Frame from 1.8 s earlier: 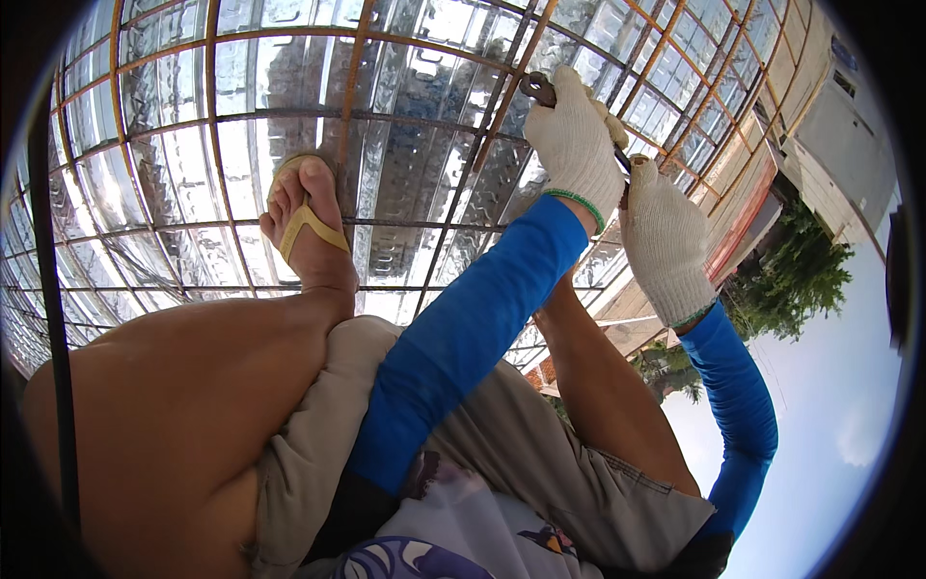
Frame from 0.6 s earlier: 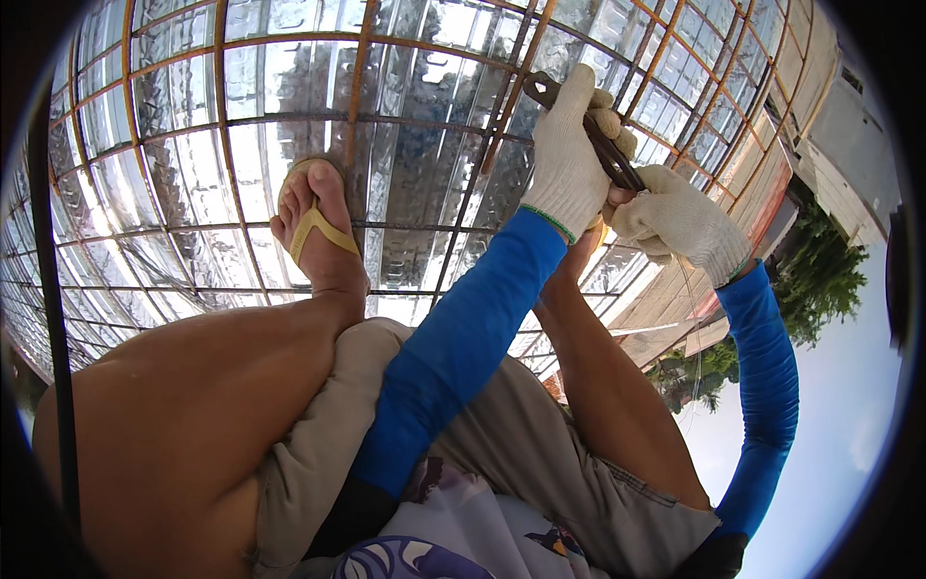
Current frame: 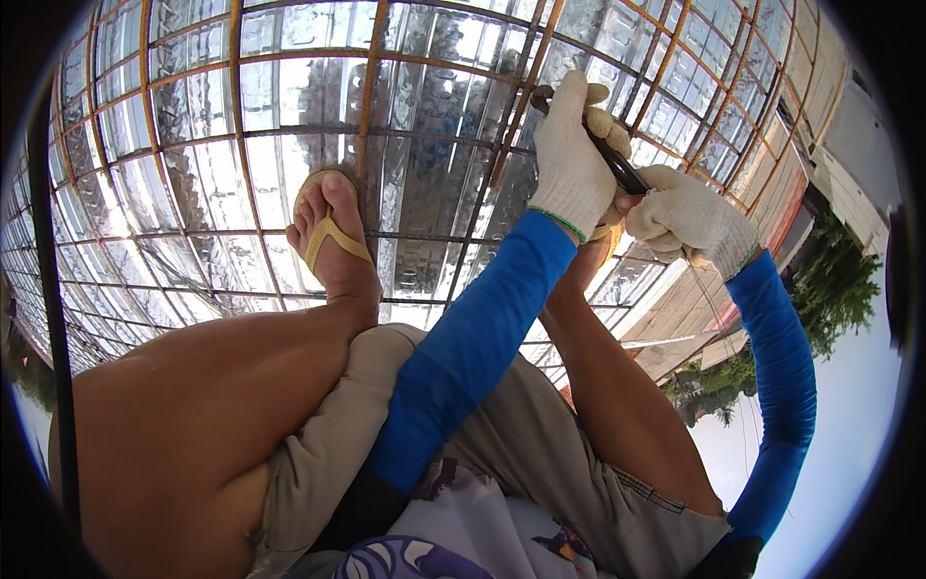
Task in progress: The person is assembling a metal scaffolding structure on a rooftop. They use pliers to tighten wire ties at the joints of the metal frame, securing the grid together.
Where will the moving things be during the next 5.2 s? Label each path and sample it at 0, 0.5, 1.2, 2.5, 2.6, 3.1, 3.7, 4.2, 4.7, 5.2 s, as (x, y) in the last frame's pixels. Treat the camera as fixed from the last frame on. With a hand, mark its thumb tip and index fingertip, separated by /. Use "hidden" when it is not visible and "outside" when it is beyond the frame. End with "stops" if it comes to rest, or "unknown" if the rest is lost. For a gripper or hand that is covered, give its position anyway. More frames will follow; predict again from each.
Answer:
long-handled metal pliers: (595, 138) (594, 151) (599, 142) (565, 139) (575, 133) (547, 98) stops
bundle of thin tie wires: (697, 281) hidden hidden (619, 170) (668, 163) (711, 130) (545, 148) (492, 131) (463, 114) (449, 105)
left hand: (571, 77)/(595, 101) (579, 82)/(591, 106) (583, 75)/(602, 96) (522, 52)/(555, 42) (529, 52)/(556, 49) (493, 33)/(477, 29) (345, 75)/(353, 64) (336, 54)/(332, 52) (349, 36)/(347, 42) (346, 40)/(317, 36)
right hand: (629, 218)/(629, 218) (616, 225)/(617, 202) (637, 224)/(626, 214) (641, 196)/(636, 165) (680, 191)/(677, 167) (725, 156)/(722, 130) (550, 167)/(554, 156) (491, 148)/(495, 135) (458, 134)/(463, 127) (446, 123)/(451, 114)

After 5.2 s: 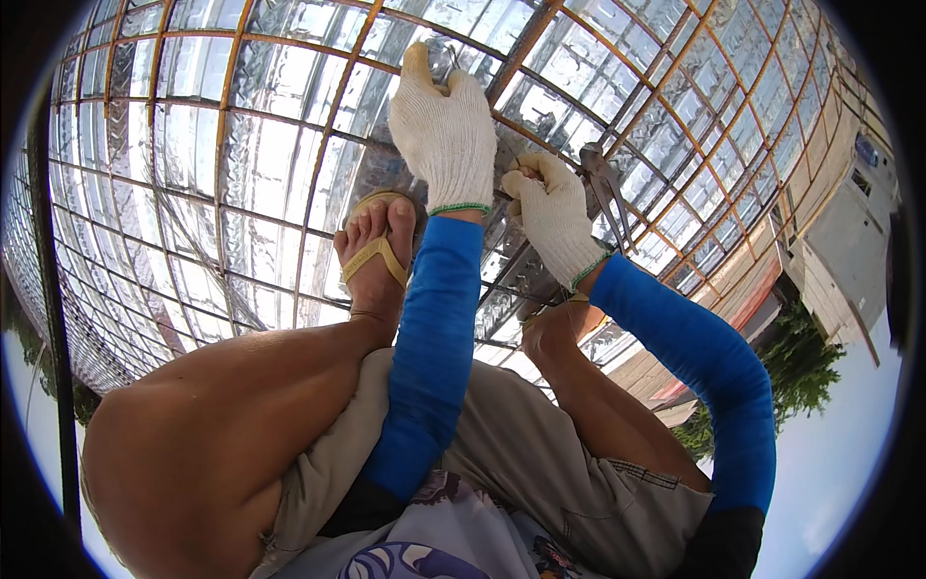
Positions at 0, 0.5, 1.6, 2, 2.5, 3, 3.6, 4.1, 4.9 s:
bundle of thin tie wires: (515, 165) (514, 167) (622, 238) (654, 239) (687, 228) (612, 197) (577, 154) (535, 190) (534, 193)
single thin tie wire: (453, 56) (453, 50) hidden hidden hidden hidden hidden (480, 79) (485, 98)
left hand: (458, 78)/(425, 59) (452, 66)/(432, 62) (508, 100)/(506, 106) (613, 130)/(617, 139) (599, 145)/(593, 131) (405, 110)/(408, 92) (433, 77)/(438, 65) (466, 88)/(466, 80) (477, 92)/(476, 83)
right hand: (510, 181)/(513, 173) (510, 181)/(516, 174) (620, 260)/(619, 247) (651, 260)/(660, 237) (683, 255)/(697, 230) (615, 221)/(625, 195) (576, 173)/(595, 162) (526, 209)/(548, 195) (522, 212)/(541, 205)

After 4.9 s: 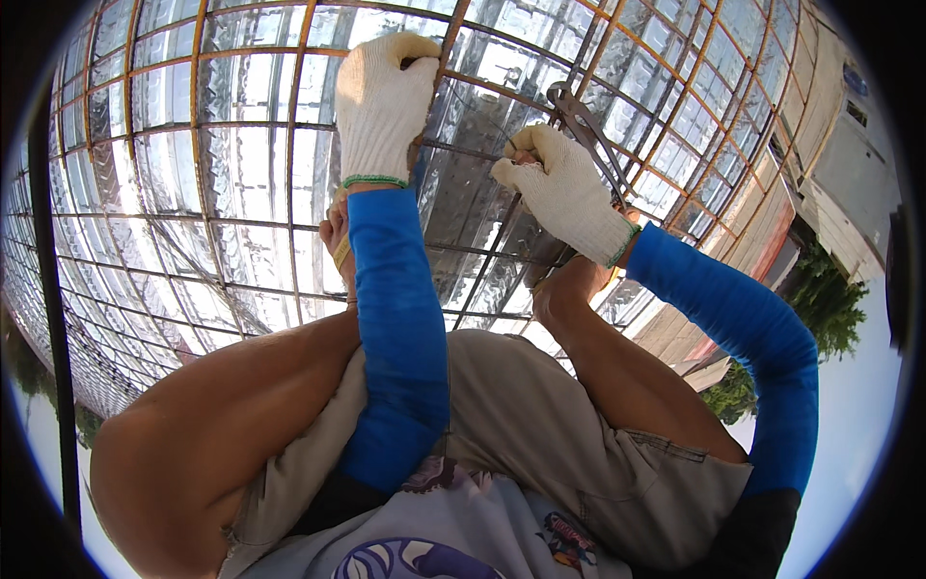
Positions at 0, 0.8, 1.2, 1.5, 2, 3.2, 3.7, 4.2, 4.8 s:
bundle of thin tie wires: (509, 148) (505, 147) (502, 149) (504, 151) (499, 138) (464, 100) (423, 87) hidden hidden
single thin tie wire: (438, 64) (408, 54) (429, 57) (428, 64) (425, 64) (434, 72) hidden hidden (441, 73)
left hand: (428, 60)/(428, 52) (386, 61)/(389, 41) (412, 58)/(415, 44) (416, 62)/(418, 51) (419, 64)/(417, 50) (411, 86)/(430, 69) (416, 110)/(422, 82) (415, 74)/(436, 69) (432, 77)/(427, 67)
right hand: (500, 168)/(519, 160) (496, 164)/(510, 164) (499, 167)/(508, 164) (500, 169)/(509, 169) (485, 165)/(506, 154) (460, 133)/(454, 108) (404, 123)/(413, 87) (442, 55)/(429, 32) (477, 49)/(454, 26)

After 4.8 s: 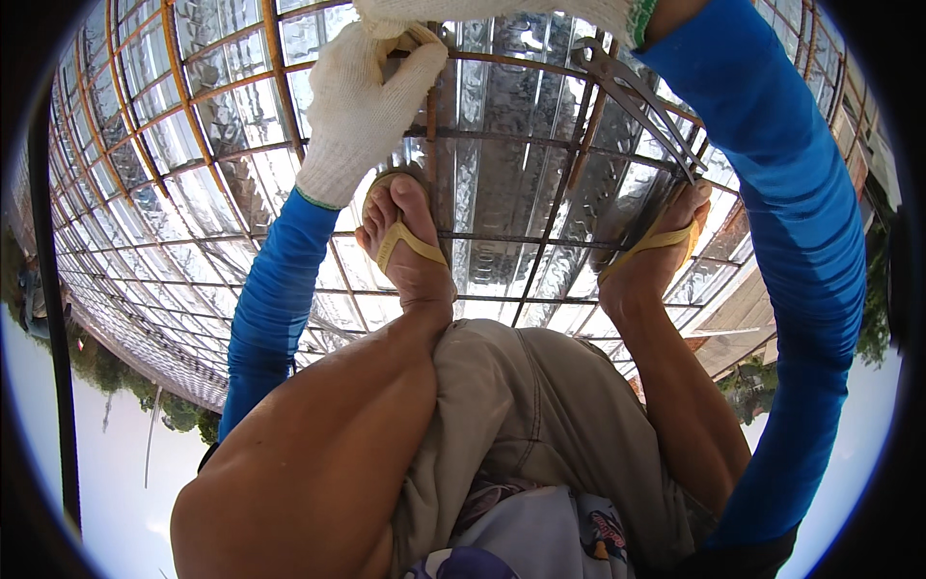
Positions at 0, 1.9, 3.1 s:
long-handled metal pliers: (632, 94) hidden (676, 33)
left hand: (435, 60)/(429, 49) (426, 69)/(430, 55) (509, 142)/(516, 118)
right hand: (449, 27)/(424, 3) (536, 75)/(536, 60) (700, 94)/(711, 65)

